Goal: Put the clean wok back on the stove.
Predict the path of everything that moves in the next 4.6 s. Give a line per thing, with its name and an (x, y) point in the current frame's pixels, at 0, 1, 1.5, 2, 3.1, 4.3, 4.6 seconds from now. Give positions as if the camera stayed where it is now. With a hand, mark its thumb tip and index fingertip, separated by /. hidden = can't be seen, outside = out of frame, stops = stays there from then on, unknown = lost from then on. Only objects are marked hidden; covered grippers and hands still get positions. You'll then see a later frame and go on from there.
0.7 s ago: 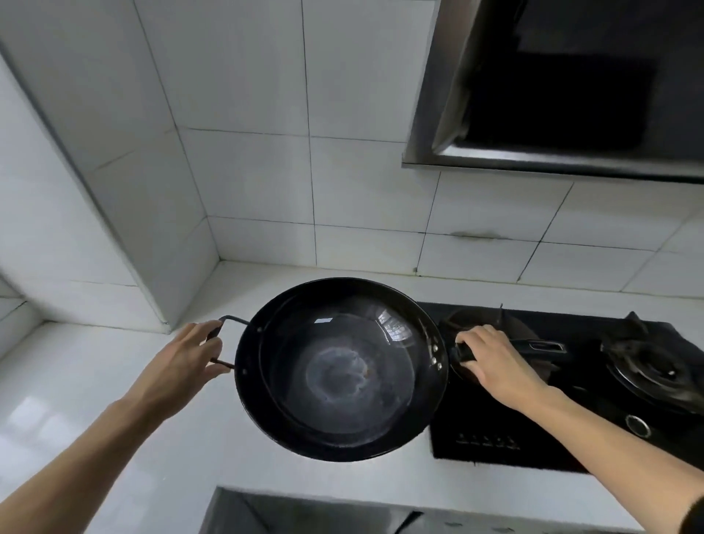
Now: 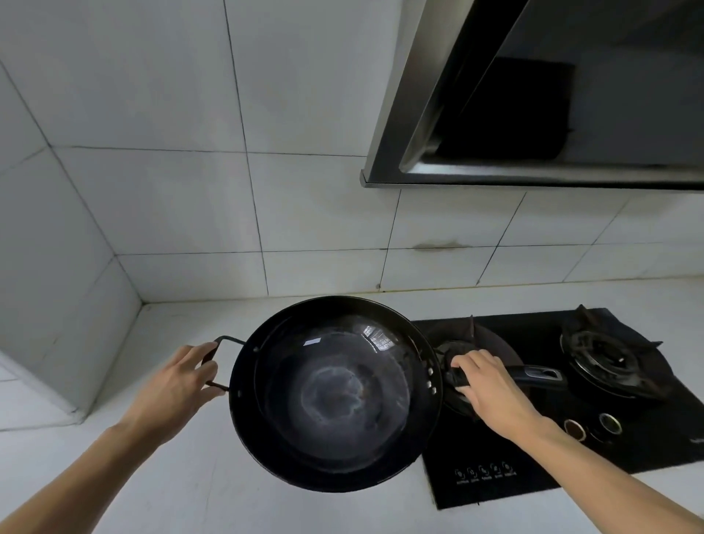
black wok with long handle: (336, 393) (337, 403) (339, 408) (341, 405) (353, 401) (333, 376) (337, 379)
left hand: (218, 398)/(199, 391) (230, 406)/(221, 391) (233, 412)/(226, 394) (264, 416)/(268, 397) (350, 508)/(348, 492) (286, 495)/(301, 471) (302, 460)/(304, 445)
right hand: (456, 390)/(450, 365) (446, 424)/(441, 397) (443, 432)/(441, 407) (445, 431)/(444, 409) (445, 530)/(443, 483) (403, 526)/(402, 482) (381, 521)/(385, 489)

